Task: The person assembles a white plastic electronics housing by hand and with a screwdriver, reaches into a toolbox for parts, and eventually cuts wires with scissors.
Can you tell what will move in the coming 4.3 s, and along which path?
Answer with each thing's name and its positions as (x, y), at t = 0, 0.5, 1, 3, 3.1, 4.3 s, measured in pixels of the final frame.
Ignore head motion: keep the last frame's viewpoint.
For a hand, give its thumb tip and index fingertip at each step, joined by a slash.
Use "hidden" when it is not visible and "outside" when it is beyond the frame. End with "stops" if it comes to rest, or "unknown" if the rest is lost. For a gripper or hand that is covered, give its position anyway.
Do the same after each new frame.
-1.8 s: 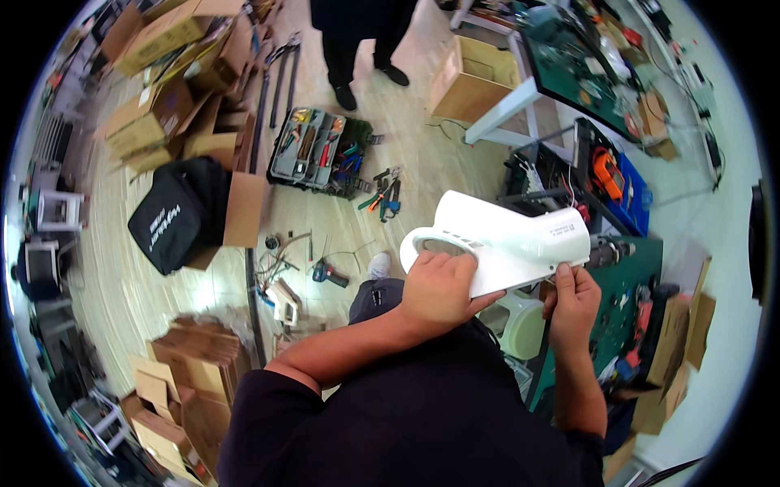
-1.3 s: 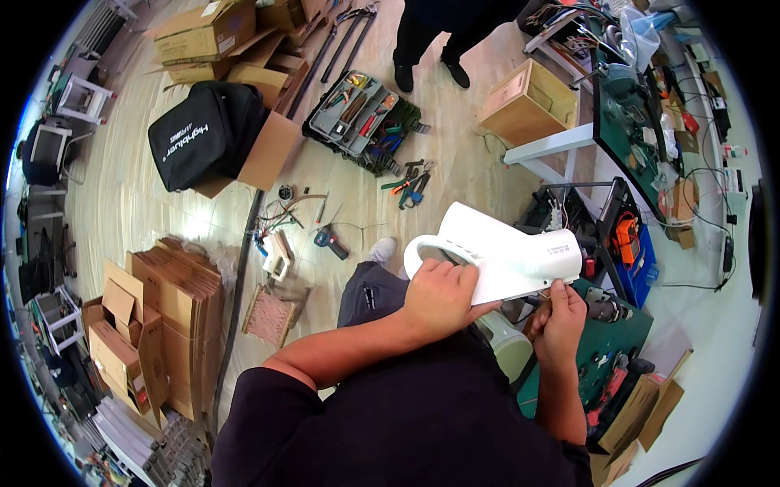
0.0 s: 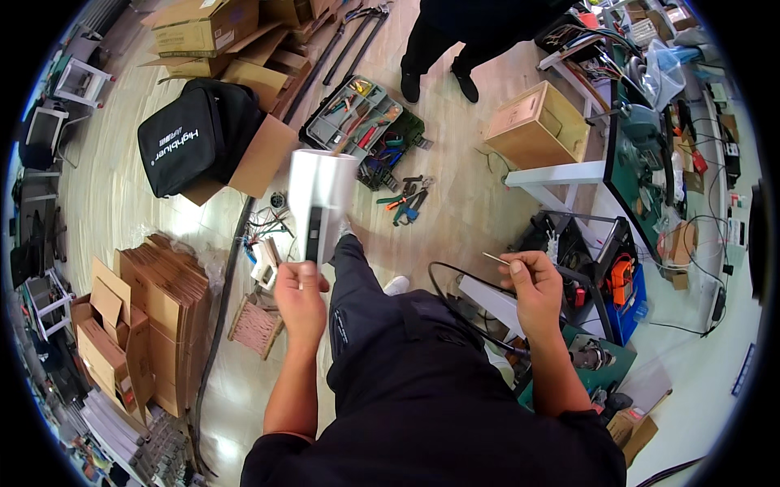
white plastic housing with loop handle: (317, 207) (239, 145) (260, 105) (336, 160) (336, 161) (340, 166)
small silver hex key: (497, 259) (455, 154) (472, 74) (359, 157) (359, 158) (362, 163)
left hand: (307, 260)/(312, 273) (218, 167)/(246, 177) (281, 125)/(284, 131) (364, 159)/(355, 160) (364, 161)/(355, 162) (366, 166)/(358, 168)
right hand: (515, 261)/(511, 261) (472, 150)/(466, 155) (484, 67)/(479, 71) (373, 104)/(372, 106) (373, 105)/(373, 107) (366, 102)/(364, 105)

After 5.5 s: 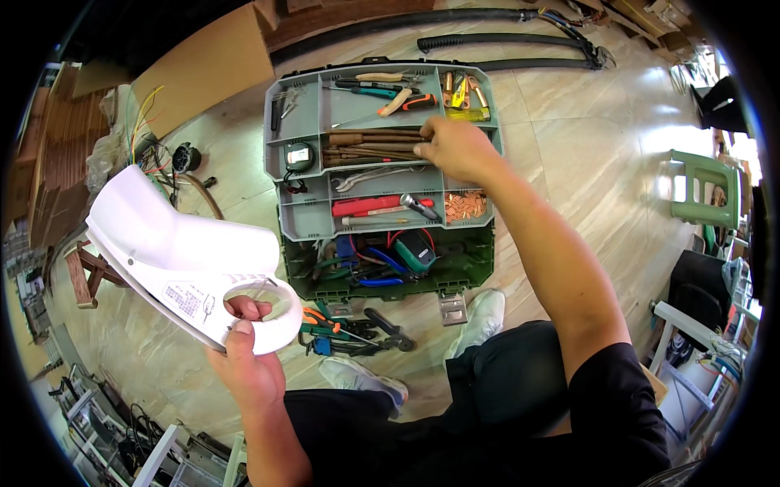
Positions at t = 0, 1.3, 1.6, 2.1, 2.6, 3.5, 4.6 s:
long brown screwdriver bit: hidden hidden hidden hidden hidden (380, 151) (394, 132)
right hand: (418, 148)/(429, 140) (402, 167)/(405, 155) (404, 150)/(405, 147) (430, 133)/(427, 129) (435, 146)/(428, 146) (432, 160)/(430, 150) (424, 125)/(428, 128)

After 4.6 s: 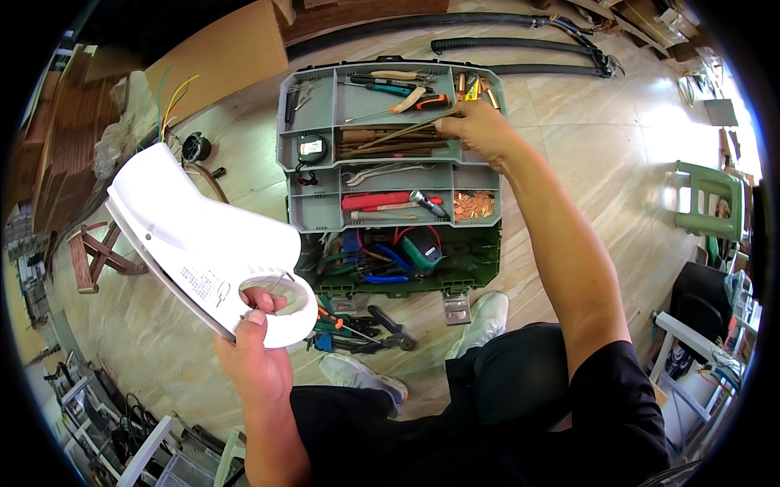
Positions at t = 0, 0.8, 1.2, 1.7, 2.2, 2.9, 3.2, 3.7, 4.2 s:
white plastic housing with loop handle: (207, 246) (218, 216) (196, 224) (197, 223) (316, 185) (331, 201) (330, 207) (336, 218) (335, 216)
small silver hex key: (271, 290) (300, 266) (282, 279) (274, 274) hidden hidden hidden hidden hidden
long brown screwdriver bit: (408, 129) (314, 293) (303, 301) (337, 286) (372, 222) (343, 212) (365, 206) (354, 241) (351, 247)
left hand: (254, 316)/(243, 287) (282, 294)/(283, 270) (275, 306)/(276, 281) (275, 293)/(268, 278) (314, 288)/(295, 276) (319, 297)/(302, 288) (317, 310)/(298, 283) (315, 310)/(297, 292) (315, 308)/(297, 291)
right hand: (439, 123)/(442, 126) (325, 298)/(321, 280) (309, 311)/(314, 290) (381, 291)/(384, 262) (618, 152)/(509, 53) (350, 198)/(355, 166) (378, 198)/(380, 180) (389, 226)/(394, 200) (374, 233)/(407, 209)

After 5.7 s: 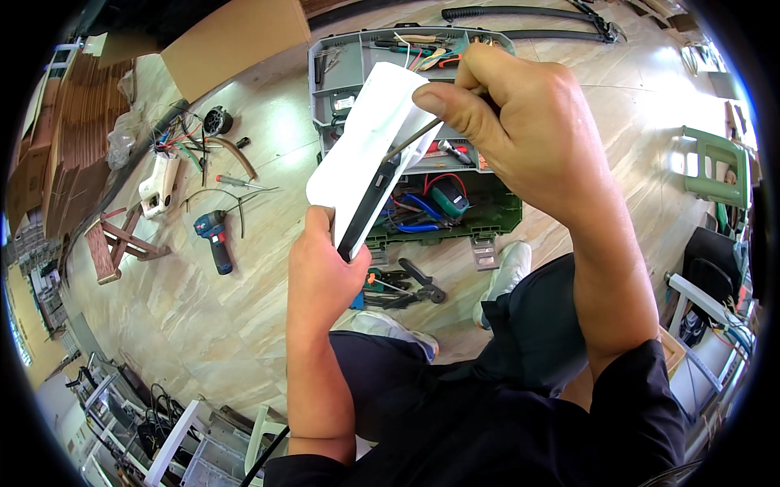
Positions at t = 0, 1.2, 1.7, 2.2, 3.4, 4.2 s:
long brown screwdriver bit: (429, 127) (433, 119) (438, 120) (440, 125) (430, 117) (431, 107)
left hand: (353, 238)/(336, 226) (346, 235)/(327, 221) (345, 236)/(325, 216) (345, 241)/(323, 215) (351, 237)/(325, 214) (353, 228)/(331, 212)
right hand: (430, 92)/(467, 94) (451, 81)/(476, 107) (452, 85)/(471, 86) (466, 115)/(467, 104) (449, 103)/(456, 98) (454, 79)/(468, 84)

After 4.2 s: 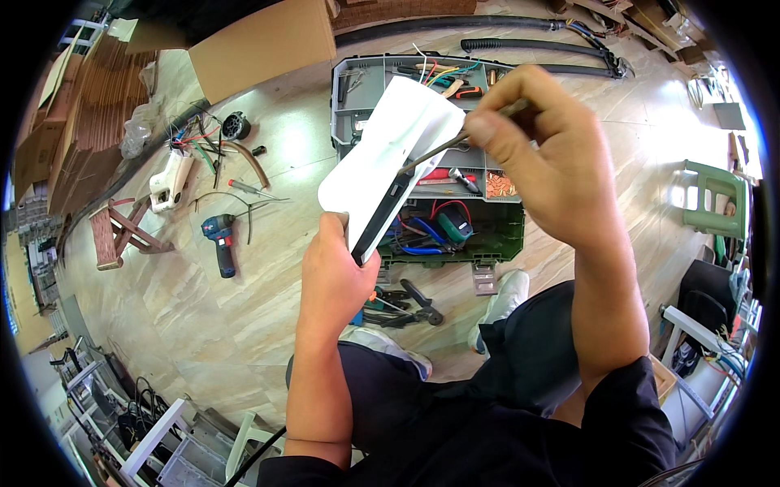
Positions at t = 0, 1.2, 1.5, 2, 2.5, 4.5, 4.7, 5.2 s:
white plastic housing with loop handle: (388, 164) (304, 176) (302, 172) (292, 162) (280, 169) (263, 181) (263, 174) (268, 179)
small silver hex key: hidden (331, 246) (367, 223) (355, 232) (354, 235) (355, 232) (361, 236) (366, 241)
long brown screwdriver bit: (457, 140) (491, 250) (479, 272) (458, 307) (461, 309) (418, 209) stops
left hand: (366, 244)/(347, 227) (313, 247)/(325, 227) (328, 248)/(344, 208) (346, 240)/(345, 214) (334, 240)/(331, 219) (332, 241)/(330, 223) (344, 245)/(342, 232) (358, 253)/(345, 238)
right hand: (480, 118)/(490, 123) (420, 193)/(413, 189) (397, 226)/(401, 222) (381, 233)/(385, 263) (386, 234)/(386, 266) (473, 177)/(448, 199) (458, 182)/(439, 204) (446, 184)/(433, 204)

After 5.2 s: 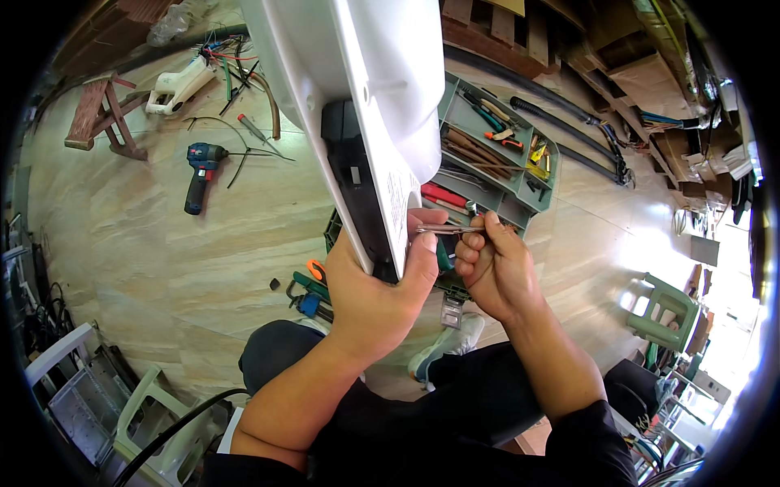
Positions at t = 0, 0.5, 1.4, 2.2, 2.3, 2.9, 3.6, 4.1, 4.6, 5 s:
white plastic housing with loop handle: (366, 122) (378, 125) (423, 136) (288, 123) (285, 126) (299, 128) (318, 137) (325, 137) (157, 161) (86, 236)
small silver hex key: (441, 231) (443, 231) (458, 241) (370, 210) (364, 206) (361, 214) (363, 222) (368, 224) (228, 188) (143, 224)
long brown screwdriver bit: (461, 228) (462, 226) (449, 244) (517, 168) (513, 168) (480, 164) (472, 157) (518, 144) (469, 150) (474, 148)
left hand: (429, 240)/(417, 220) (426, 240)/(422, 228) (446, 256)/(437, 229) (356, 212)/(355, 195) (345, 206)/(340, 189) (339, 209)/(333, 190) (344, 213)/(338, 196) (349, 214)/(341, 198) (204, 191)/(195, 171) (123, 237)/(122, 220)
right hand: (494, 212)/(476, 224) (483, 210)/(467, 216) (464, 206)/(443, 217) (559, 177)/(547, 178) (558, 180)/(545, 178) (516, 159)/(506, 163) (499, 172)/(497, 165) (520, 155)/(521, 148) (496, 167)/(499, 160) (497, 168)/(499, 161)

